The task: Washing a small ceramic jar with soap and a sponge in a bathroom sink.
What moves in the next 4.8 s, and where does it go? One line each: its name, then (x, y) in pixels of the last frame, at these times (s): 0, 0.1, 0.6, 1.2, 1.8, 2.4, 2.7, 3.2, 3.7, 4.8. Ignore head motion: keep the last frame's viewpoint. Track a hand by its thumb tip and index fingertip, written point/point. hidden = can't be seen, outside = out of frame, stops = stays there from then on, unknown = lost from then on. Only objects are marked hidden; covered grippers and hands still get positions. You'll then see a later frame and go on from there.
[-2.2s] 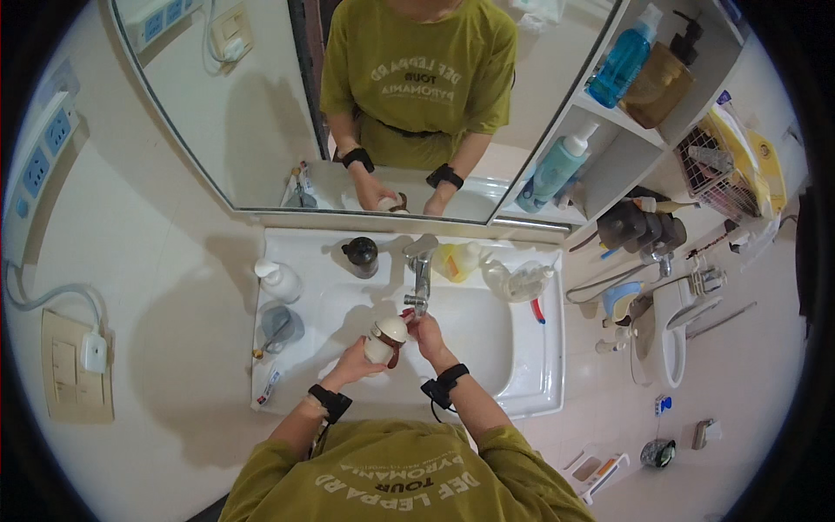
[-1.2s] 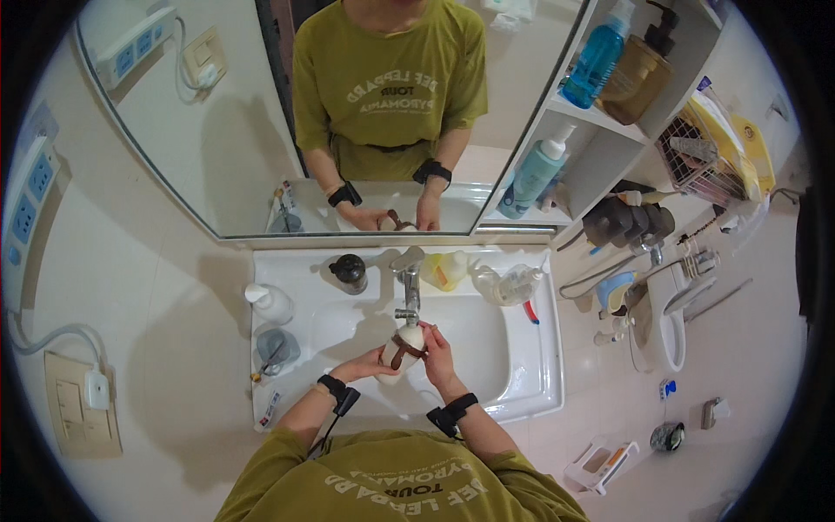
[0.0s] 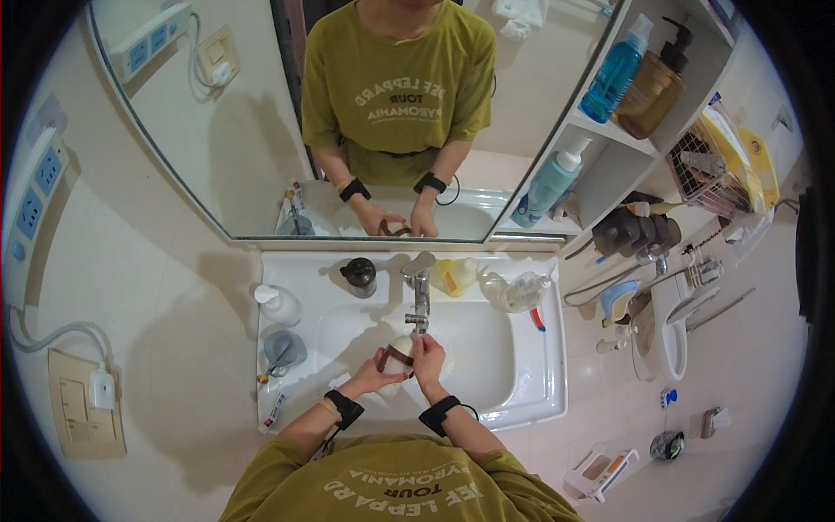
translucent baby bottle body: (393, 364) (394, 364) (399, 357) (412, 350) (423, 355) (412, 350) (402, 350) (385, 363) stops
bottle lid with brown handles and nipple: (402, 351) (403, 350) (419, 347) (434, 347) (446, 354) (433, 352) (420, 349) (400, 354) stops
left hand: (406, 379)/(392, 353) (406, 378)/(392, 353) (407, 357)/(399, 344) (414, 363)/(418, 332) (431, 374)/(435, 335) (416, 369)/(420, 335) (412, 367)/(404, 337) (397, 379)/(387, 348) stops
right hand: (416, 337)/(414, 342) (417, 334)/(414, 340) (426, 330)/(421, 332) (440, 338)/(443, 337) (450, 347)/(459, 345) (439, 339)/(442, 343) (424, 336)/(430, 337) (410, 338)/(406, 337) (405, 334)/(399, 334) (415, 335)/(410, 331)

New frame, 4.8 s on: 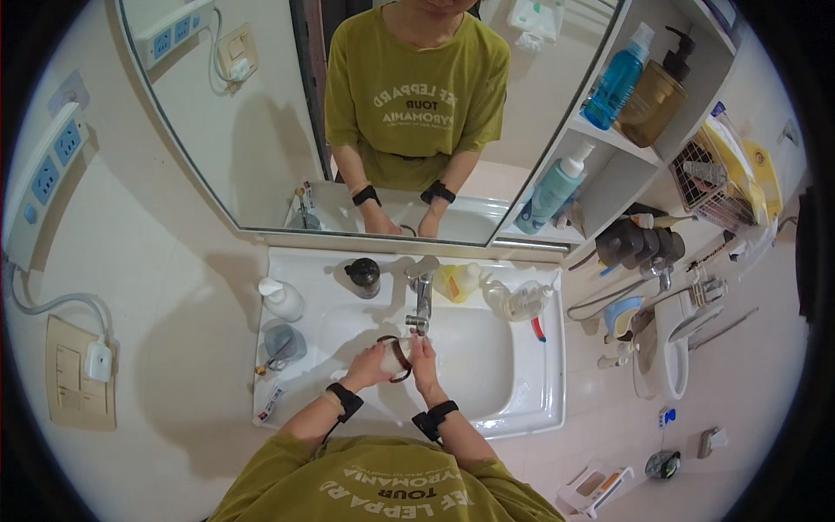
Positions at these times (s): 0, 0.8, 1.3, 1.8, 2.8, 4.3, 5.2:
translucent baby bottle body: (386, 361) (387, 366) (384, 366) (383, 365) (409, 353) (404, 365) (402, 358)
bottle lid with brown handles and nipple: (402, 354) (403, 358) (400, 359) (399, 358) (427, 352) stops
left hand: (392, 376)/(384, 346) (393, 383)/(382, 353) (387, 381)/(378, 354) (387, 381)/(376, 352) (403, 367)/(412, 339) (409, 349)/(410, 348) (405, 272)/(404, 288)
right hand: (414, 338)/(410, 334) (415, 341)/(411, 348) (411, 342)/(408, 348) (411, 340)/(408, 348) (426, 343)/(433, 343) (414, 360)/(430, 347) (413, 355)/(432, 343)

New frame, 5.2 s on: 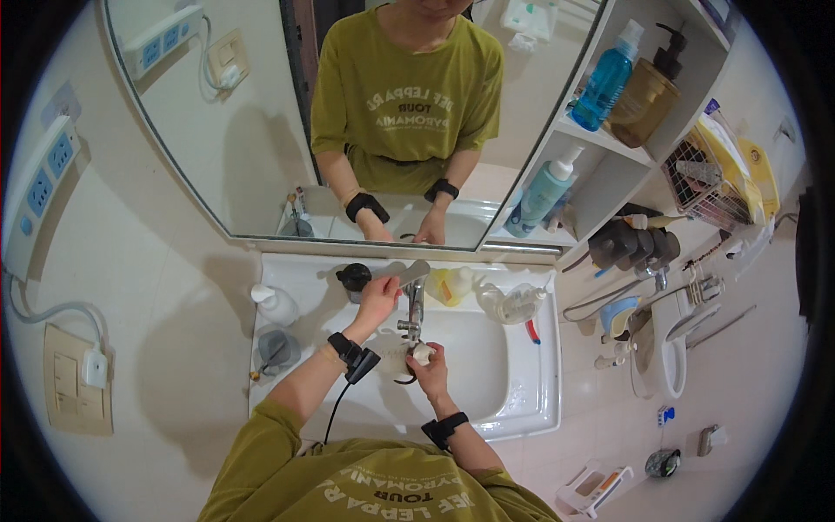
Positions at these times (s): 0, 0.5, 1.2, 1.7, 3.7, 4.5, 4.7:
translucent baby bottle body: (397, 361) (396, 360) (400, 357) (407, 359) (391, 362) (336, 371) (312, 390)
left hand: (398, 276)/(397, 292) (394, 278)/(398, 294) (396, 327)/(398, 330) (406, 342)/(406, 345) (393, 382)/(396, 347) (348, 390)/(327, 357) (329, 407)/(308, 375)
right hand: (408, 358)/(426, 346) (408, 357)/(426, 346) (413, 355)/(433, 344) (419, 353)/(436, 342) (416, 346)/(421, 338) (423, 333)/(396, 341) (428, 338)/(403, 340)

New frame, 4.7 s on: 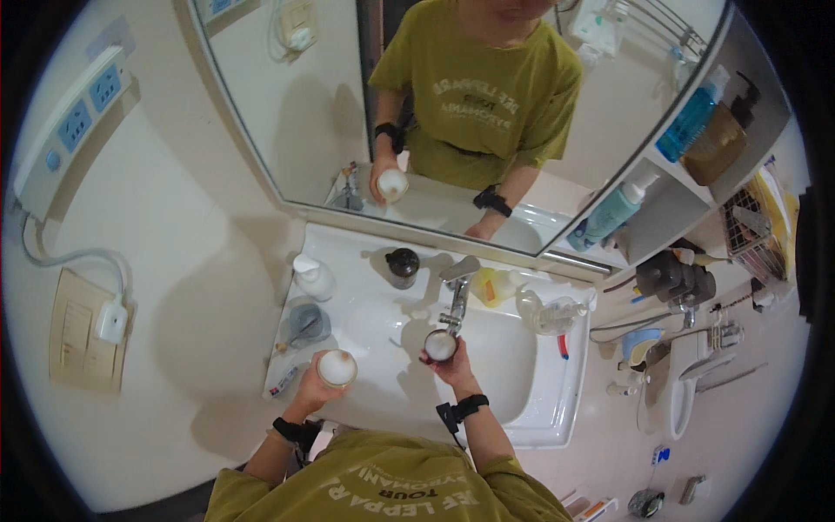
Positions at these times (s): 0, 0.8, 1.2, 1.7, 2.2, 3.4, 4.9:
translucent baby bottle body: (335, 369) (308, 381) stops
left hand: (349, 388)/(333, 354) (326, 391)/(298, 369) (321, 406)/(279, 382) (426, 373)/(426, 354) (428, 342)/(426, 339) (435, 359)/(433, 339) (426, 343)/(428, 341)
right hand: (459, 334)/(433, 332) (454, 332)/(430, 331) (450, 333)/(428, 330) (446, 343)/(460, 337) (453, 335)/(431, 336) stops

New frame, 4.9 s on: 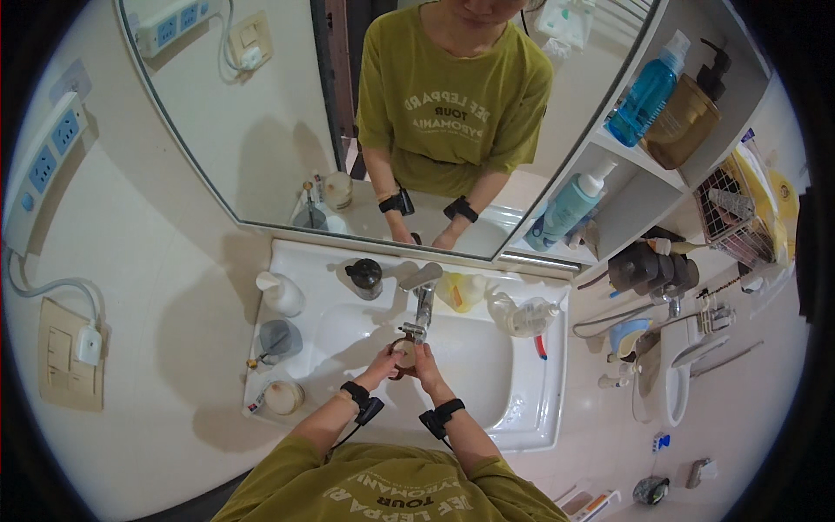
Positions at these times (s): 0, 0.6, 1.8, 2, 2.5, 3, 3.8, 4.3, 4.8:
right hand: (417, 342)/(412, 344) (423, 290)/(410, 304) (413, 279)/(409, 290) (413, 279)/(409, 290) (412, 282)/(407, 290) (433, 293)/(428, 291) (428, 354)/(426, 344) (423, 356)/(424, 346) (420, 356)/(420, 348)

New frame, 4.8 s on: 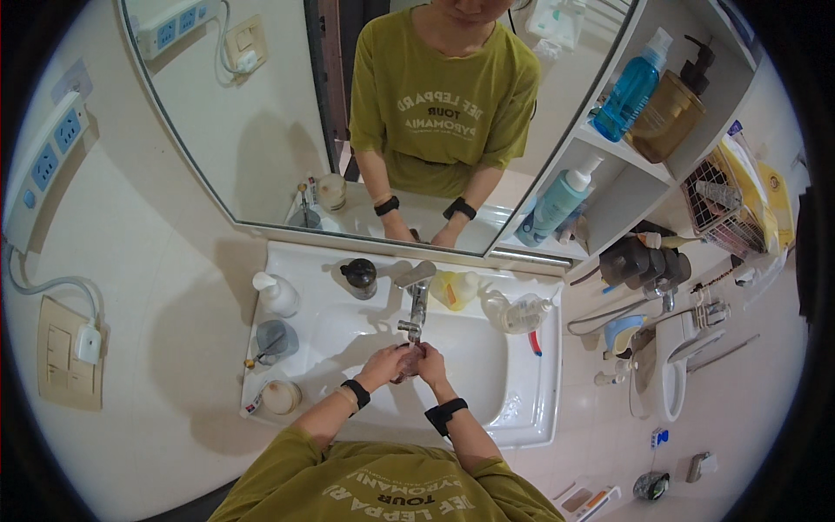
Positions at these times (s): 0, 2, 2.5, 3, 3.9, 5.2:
left hand: (404, 361)/(410, 350) (399, 352)/(394, 353) (405, 354)/(384, 327) (410, 353)/(406, 354) (404, 358)/(404, 341) (394, 354)/(395, 343)
right hand: (417, 354)/(417, 347) (414, 356)/(415, 344) (425, 354)/(435, 343) (413, 357)/(428, 341) (404, 374)/(415, 342) (403, 364)/(408, 341)

